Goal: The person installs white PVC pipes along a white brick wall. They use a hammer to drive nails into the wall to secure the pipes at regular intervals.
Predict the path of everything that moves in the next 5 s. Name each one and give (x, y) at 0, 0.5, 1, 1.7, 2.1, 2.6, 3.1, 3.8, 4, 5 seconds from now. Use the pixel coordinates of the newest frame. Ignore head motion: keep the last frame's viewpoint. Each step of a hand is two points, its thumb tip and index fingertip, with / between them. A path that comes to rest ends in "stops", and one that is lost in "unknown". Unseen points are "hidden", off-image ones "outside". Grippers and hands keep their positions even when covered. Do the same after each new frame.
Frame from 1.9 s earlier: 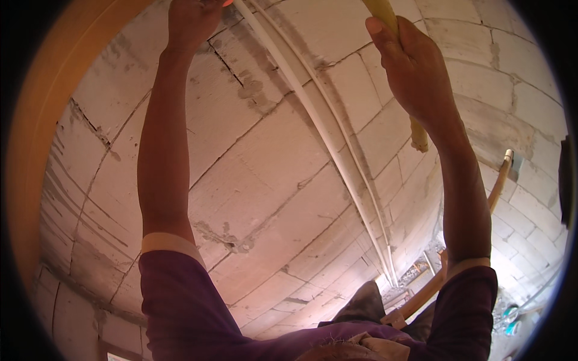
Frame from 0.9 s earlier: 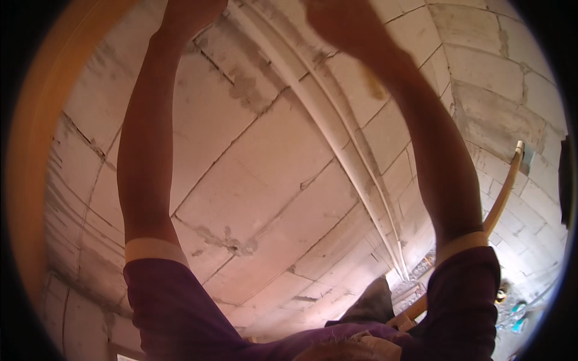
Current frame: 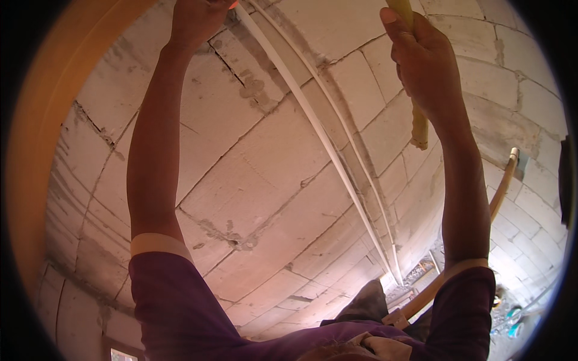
claw hammer with yellow handle: (401, 14) (353, 77) (375, 75) (461, 35) (405, 29) (362, 102) (371, 59) (378, 8) (377, 10) (377, 99)
chisel with orange handle: (233, 5) hidden hidden outside (218, 6) (205, 15) (203, 20) (229, 8) (239, 7) hidden
left hand: outside outside outside outside outside (212, 12)/(212, 3) (212, 15)/(211, 4) outside outside outside
right hand: (392, 14)/(400, 43) outside outside/(342, 1) (446, 35)/(447, 61) (391, 32)/(398, 64) outside/(313, 20) outside/(282, 9) outside/(378, 27) (356, 2)/(375, 28) (338, 0)/(350, 19)

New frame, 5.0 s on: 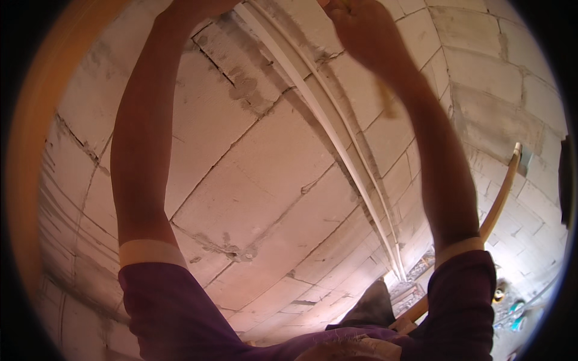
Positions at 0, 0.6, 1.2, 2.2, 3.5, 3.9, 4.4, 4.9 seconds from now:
claw hammer with yellow handle: (386, 97) (395, 85) (463, 36) (351, 75) outside (403, 108) (362, 37) outside
chisel with orange handle: hidden hidden hidden hidden outside (187, 1) (202, 9) (161, 8)
left hand: outside outside outside outside outside outside (194, 2)/outside (168, 3)/(167, 2)
right hand: outside/(352, 5) outside/(350, 6) (444, 28)/(444, 54) outside outside/(400, 16) outside/(354, 2) outside (293, 1)/(321, 8)

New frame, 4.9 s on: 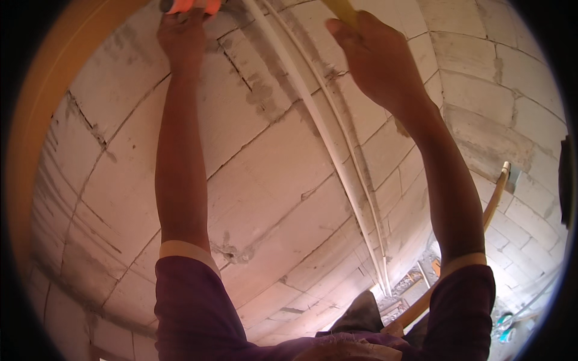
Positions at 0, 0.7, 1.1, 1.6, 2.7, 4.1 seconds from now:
claw hammer with yellow handle: (343, 13) (393, 241) (391, 258) (376, 291) (396, 295) (409, 290)
chisel with orange handle: (194, 6) (312, 228) (356, 292) (331, 320) (320, 326) outside
left hand: (202, 2)/(201, 1) (321, 229)/(316, 227) (364, 299)/(357, 294) (334, 325)/(331, 319) (320, 337)/(319, 334) outside
right hand: (325, 25)/(345, 34) (385, 248)/(389, 256) (387, 269)/(393, 272) (377, 297)/(387, 300) (391, 307)/(399, 311) (404, 301)/(415, 302)

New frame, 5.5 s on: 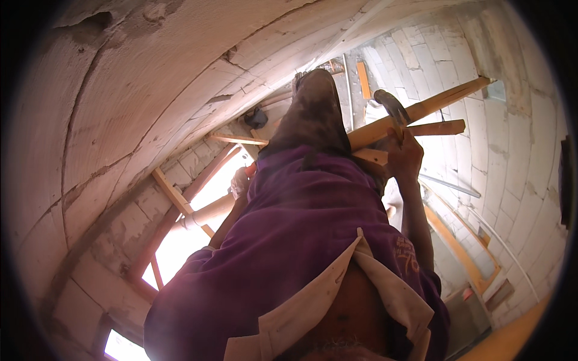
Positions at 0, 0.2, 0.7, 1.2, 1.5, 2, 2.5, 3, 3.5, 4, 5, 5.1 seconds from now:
claw hammer with yellow handle: (396, 119) (400, 122) (389, 120) (390, 118) (390, 118) (387, 115) (383, 113) (368, 107) (370, 111) (373, 96) (306, 89) (306, 90)
chisel with orange handle: (250, 170) (250, 169) hidden hidden hidden hidden hidden (235, 120) (257, 104) (288, 88) (266, 67) (265, 66)
left hand: (254, 173)/(248, 172) (253, 173)/(248, 171) (246, 171)/(241, 168) (249, 168)/(243, 166) (253, 163)/(246, 161) (260, 136)/(253, 134) (260, 116)/(251, 113) (247, 126)/(237, 122) (264, 116)/(256, 109) (305, 103)/(299, 92) (298, 71)/(293, 44) (296, 72)/(291, 45)
right hand: (390, 130)/(397, 135) (392, 131)/(397, 135) (384, 129)/(391, 139) (387, 128)/(391, 139) (388, 129)/(391, 139) (384, 128)/(388, 136) (381, 126)/(385, 132) (367, 125)/(373, 129) (370, 126)/(372, 132) (366, 113)/(368, 115) unknown

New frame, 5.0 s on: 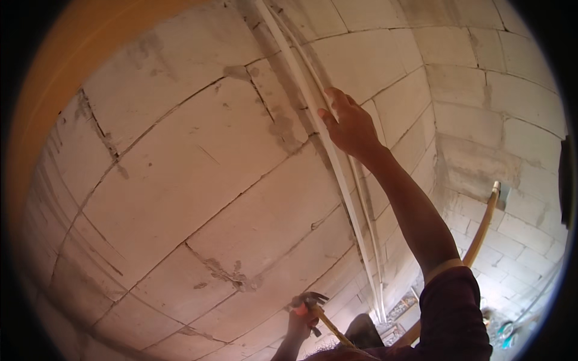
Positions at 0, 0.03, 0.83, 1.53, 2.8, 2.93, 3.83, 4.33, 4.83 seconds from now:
claw hammer with yellow handle: (325, 319) (325, 320) (320, 324) (320, 326) (319, 326) (320, 326) (325, 324) (337, 320) (332, 311)
chisel with orange handle: (302, 311) (301, 311) (296, 316) (295, 318) (295, 317) (296, 317) (301, 314) (315, 308) (310, 301)
thick white PVC pipe: (336, 167) (336, 167) (332, 171) (335, 176) (325, 174) (325, 174) (291, 44) (346, 184) (373, 205)
left hand: (318, 311)/(313, 299) (317, 312)/(313, 299) (309, 315)/(307, 306) (307, 316)/(304, 309) (306, 317)/(305, 309) (307, 317)/(306, 309) (315, 314)/(312, 306) (330, 311)/(328, 300) (324, 301)/(322, 298)
right hand: (324, 117)/(330, 99) (318, 109)/(324, 89) (295, 92)/(295, 65) (292, 68)/(292, 57) (277, 72)/(280, 51) (279, 72)/(281, 51) (305, 67)/(309, 60) (296, 80)/(305, 70) (308, 175)/(316, 167)

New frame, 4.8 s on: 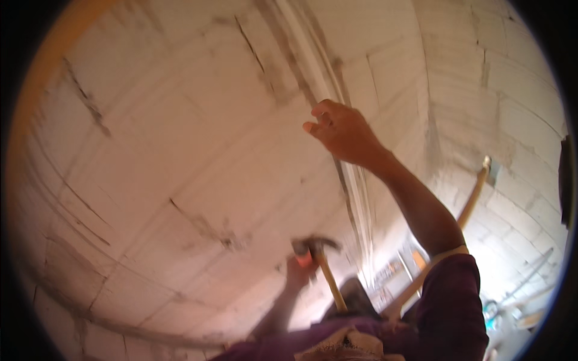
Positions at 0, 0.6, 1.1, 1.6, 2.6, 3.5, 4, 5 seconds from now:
claw hammer with yellow handle: (326, 271) (353, 181) (399, 175) (366, 208) (399, 163) (340, 68) (330, 51) (375, 53)
chisel with orange handle: (304, 259) (322, 161) (303, 93) (294, 43) outside outside outside outside
left hand: (319, 260)/(316, 256) (345, 166)/(343, 160) (322, 102)/(309, 77) unknown
right hand: (310, 122)/(319, 116) (343, 211)/(340, 200) (404, 192)/(391, 198) (374, 226)/(368, 232) (405, 179)/(391, 185) (338, 86)/(320, 88) (320, 67)/(309, 67) (391, 54)/(400, 49)

